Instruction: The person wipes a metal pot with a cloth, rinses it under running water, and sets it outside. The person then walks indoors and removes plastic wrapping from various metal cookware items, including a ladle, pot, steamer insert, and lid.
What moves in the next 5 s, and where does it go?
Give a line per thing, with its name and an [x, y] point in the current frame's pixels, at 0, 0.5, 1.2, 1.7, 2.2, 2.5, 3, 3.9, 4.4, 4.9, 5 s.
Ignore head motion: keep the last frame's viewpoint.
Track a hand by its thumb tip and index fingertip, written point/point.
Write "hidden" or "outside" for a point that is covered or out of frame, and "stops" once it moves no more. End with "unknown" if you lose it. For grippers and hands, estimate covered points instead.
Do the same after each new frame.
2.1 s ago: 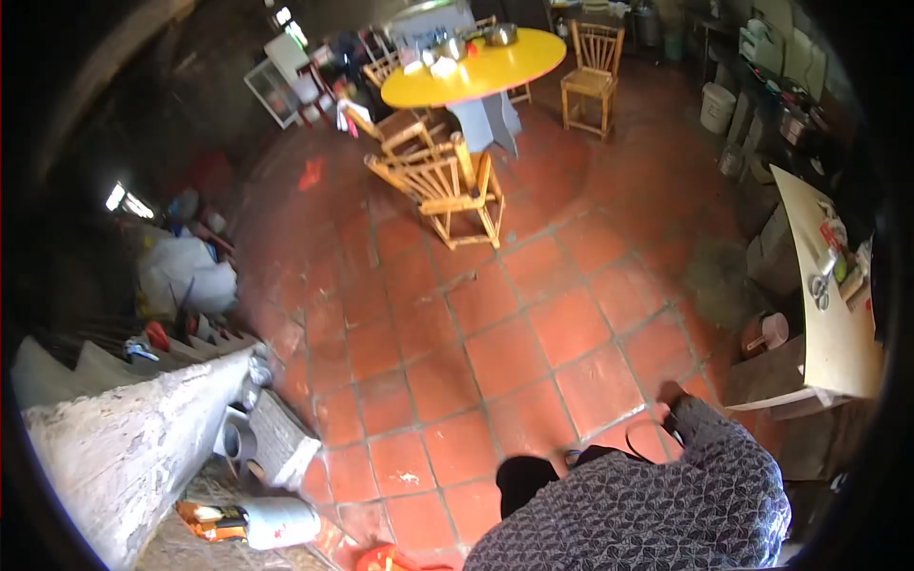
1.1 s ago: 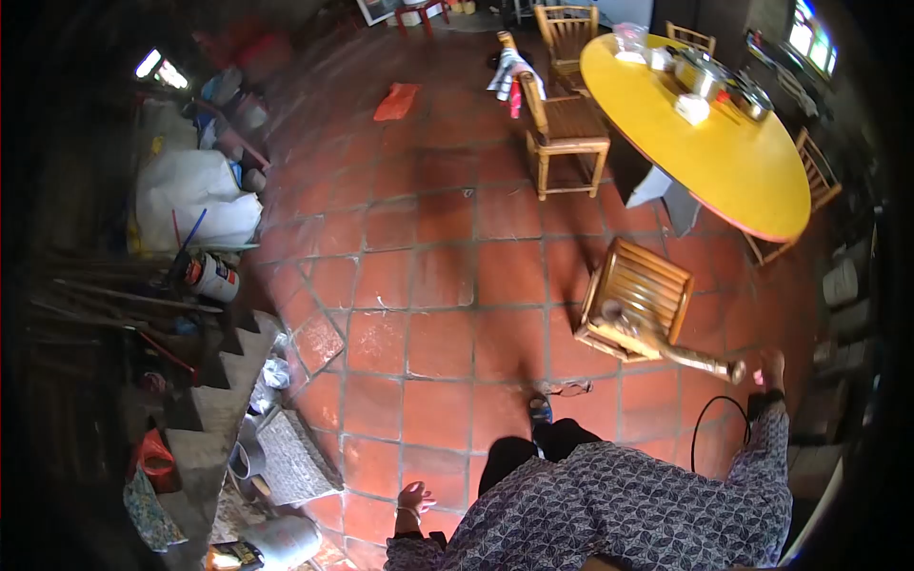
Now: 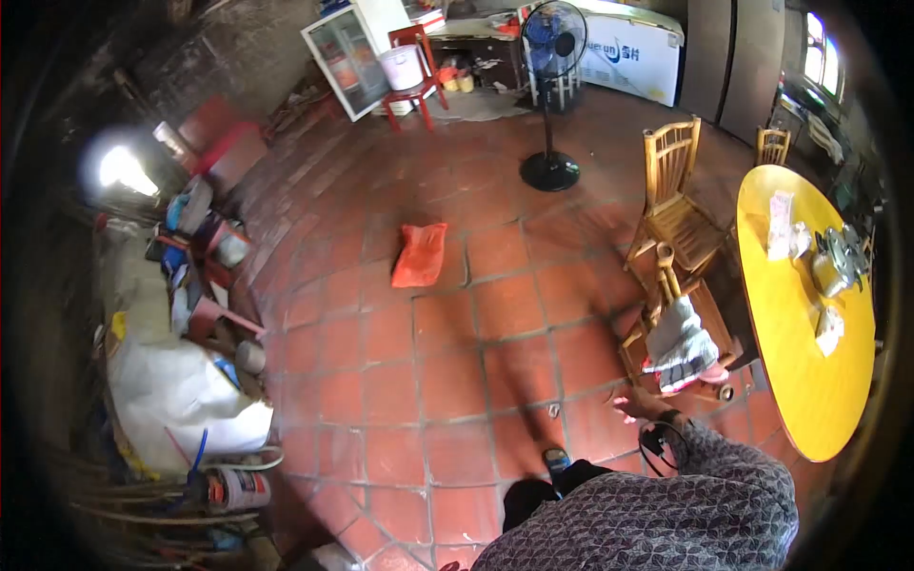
left hand: [458, 553]/[462, 554] [382, 389]/[387, 394] [400, 244]/[400, 252] [388, 188]/[387, 196] [406, 140]/[406, 145] [414, 128]/[412, 135] [423, 90]/[425, 95] [453, 57]/[453, 60] [467, 39]/[468, 40] [494, 30]/[494, 33] [496, 31]/[496, 33]
right hand: [617, 401]/[617, 406] [579, 320]/[581, 326] [547, 183]/[549, 190] [523, 189]/[522, 195] [513, 135]/[513, 136] [502, 93]/[503, 94] [491, 82]/[493, 85] [500, 34]/[501, 31] [499, 32]/[499, 30] [504, 26]/[505, 23] [507, 27]/[509, 24]

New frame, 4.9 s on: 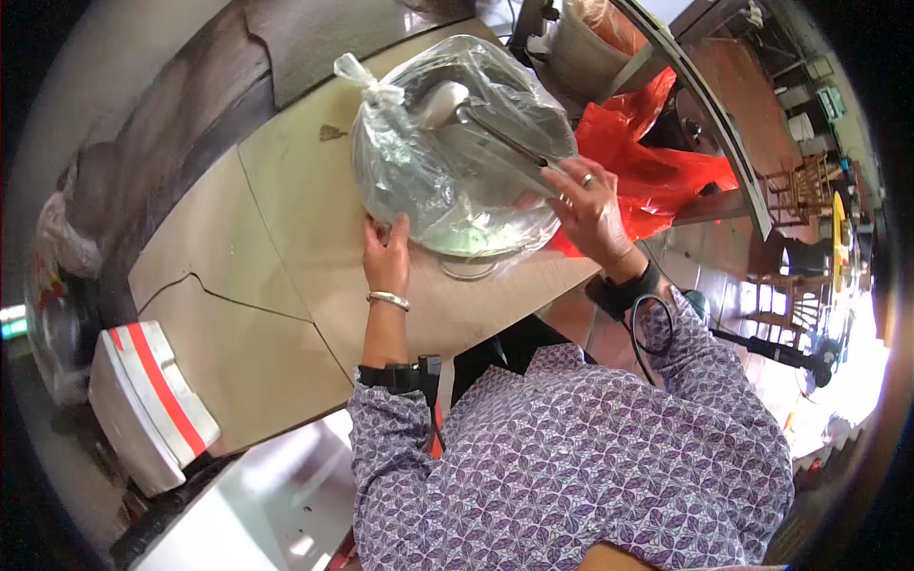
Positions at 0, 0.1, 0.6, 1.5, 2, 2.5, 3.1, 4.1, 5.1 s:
long-handled metal spatula: [507, 138] [507, 139] [498, 157] [565, 128] [541, 169] [527, 194] [487, 181] [467, 226] [467, 226]
left hand: [403, 213]/[381, 209] [410, 207]/[381, 198] [411, 210]/[388, 189] [398, 235]/[385, 215] [346, 310]/[334, 288] [340, 322]/[326, 299] [364, 315]/[369, 308] [337, 305]/[330, 310] [344, 290]/[323, 284]
right hand: [559, 201]/[548, 174] [570, 194]/[562, 161] [568, 212]/[564, 179] [600, 197]/[600, 172] [571, 235]/[578, 211] [555, 258]/[562, 232] [542, 259]/[540, 226] [526, 220]/[518, 191] [534, 191]/[525, 164]

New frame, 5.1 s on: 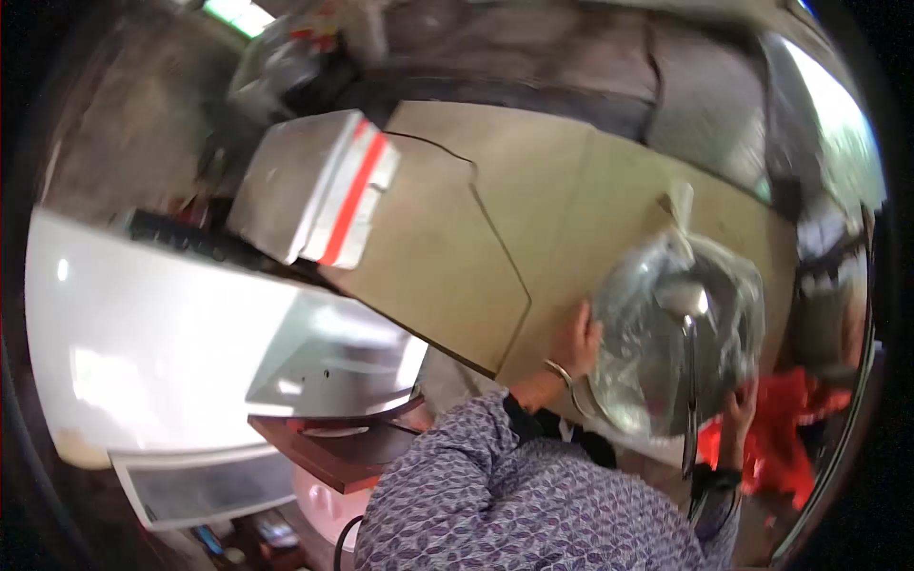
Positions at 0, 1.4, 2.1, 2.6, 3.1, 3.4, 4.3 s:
left hand: [597, 320]/[583, 298] [598, 318]/[586, 295] [598, 318]/[587, 298] [608, 321]/[597, 294] [604, 321]/[597, 285] [602, 322]/[597, 282] [411, 343]/[413, 338]

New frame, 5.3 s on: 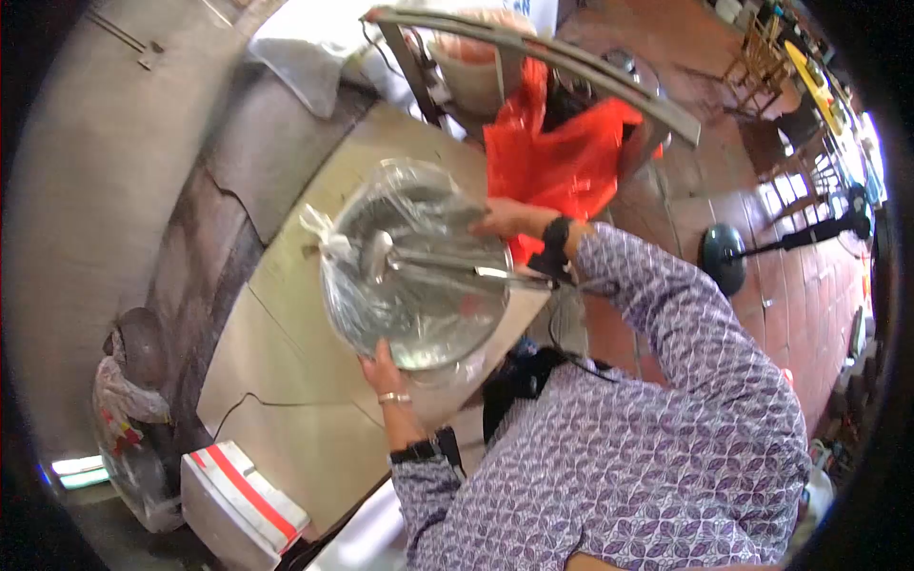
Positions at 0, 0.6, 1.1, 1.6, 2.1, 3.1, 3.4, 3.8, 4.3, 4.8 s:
metal steamer pot in clear plastic bag: [417, 271] [417, 271] [417, 271] [350, 307] [278, 300] [288, 283] [297, 274] [332, 299] [443, 298] [461, 308]
long-handled metal spatula: [450, 267] [450, 267] [444, 364] [308, 396] [196, 364] [194, 367] [192, 357] [290, 424] [416, 395] [409, 406]
left hand: [382, 336]/[368, 329] [382, 349]/[368, 337] [473, 412]/[479, 375] [359, 383]/[327, 376] [241, 340]/[226, 337] [228, 333]/[222, 337] [234, 322]/[228, 331] [306, 388]/[299, 395] [468, 409]/[445, 410] [441, 426]/[421, 415]
right hand: [473, 228]/[469, 210] [511, 292]/[517, 231] [519, 317]/[529, 273] [491, 323]/[471, 277] [527, 353]/[516, 350] [526, 351]/[516, 351] [514, 353]/[504, 352] [500, 320]/[479, 301] [560, 308]/[529, 292] [571, 305]/[545, 310]

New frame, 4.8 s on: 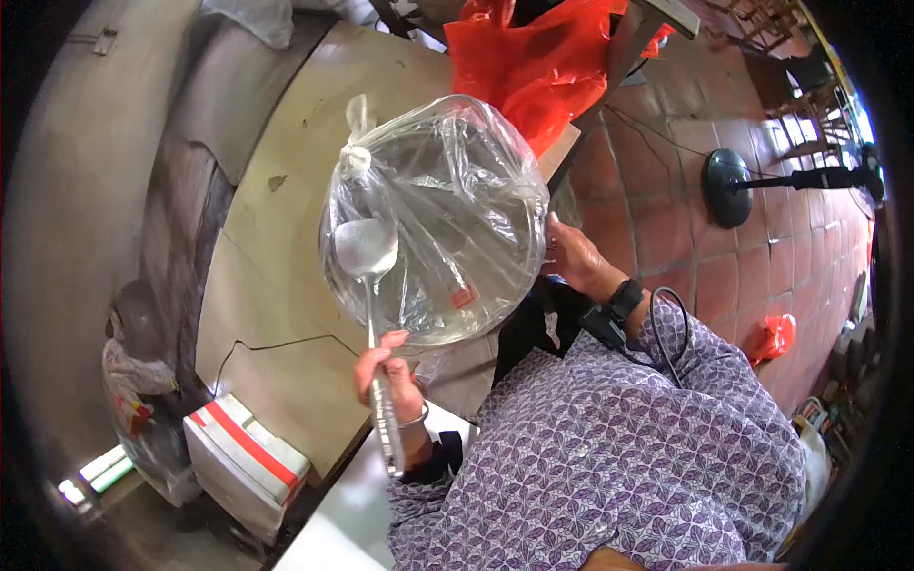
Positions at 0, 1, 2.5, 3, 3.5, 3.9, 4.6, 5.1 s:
metal steamer pot in clear plastic bag: [436, 224] [419, 233] [434, 250] [449, 254] [509, 311] [527, 333] [586, 389] [629, 393]
long-handled metal spatula: [374, 335] [491, 249] [481, 129] [476, 135] stops
left hand: [401, 357]/[381, 345] [440, 250]/[434, 224] [336, 206]/[324, 197] [354, 277]/[330, 247] [527, 369]/[516, 361] [562, 350]/[549, 341] [620, 387]/[612, 376] [660, 387]/[661, 378]
right hand: [555, 214]/[527, 221] [544, 312]/[515, 253] [546, 167]/[549, 130] [537, 217]/[527, 197] [572, 243]/[554, 236] [576, 297]/[574, 293] [608, 373]/[602, 368] [658, 380]/[653, 374]

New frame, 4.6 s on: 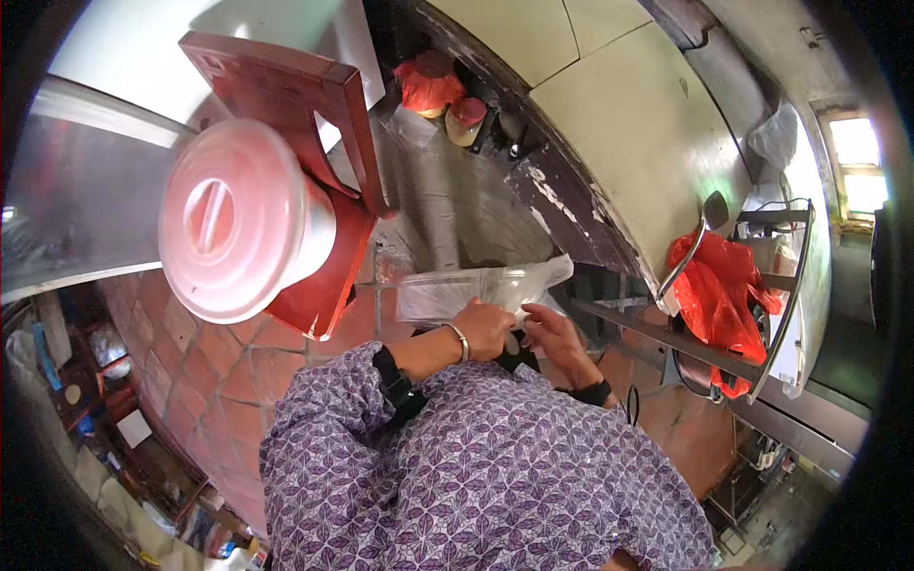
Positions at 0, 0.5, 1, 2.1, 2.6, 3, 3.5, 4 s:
metal steamer pot in clear plastic bag: [464, 295] [428, 350] [429, 378] [373, 414] [368, 451] [367, 458] [298, 502] [223, 463]
left hand: [499, 336]/[506, 327] [464, 388]/[469, 387] [452, 404]/[451, 394] [389, 442]/[381, 423] [393, 470]/[376, 459] [379, 479]/[361, 475] [308, 515]/[294, 510] [238, 487]/[237, 475]
right hand: [527, 321]/[519, 315] [481, 383]/[477, 377] [473, 398]/[474, 392] [397, 440]/[390, 430] [389, 471]/[393, 467] [396, 465]/[400, 460] [319, 515]/[315, 506] [238, 484]/[233, 478]

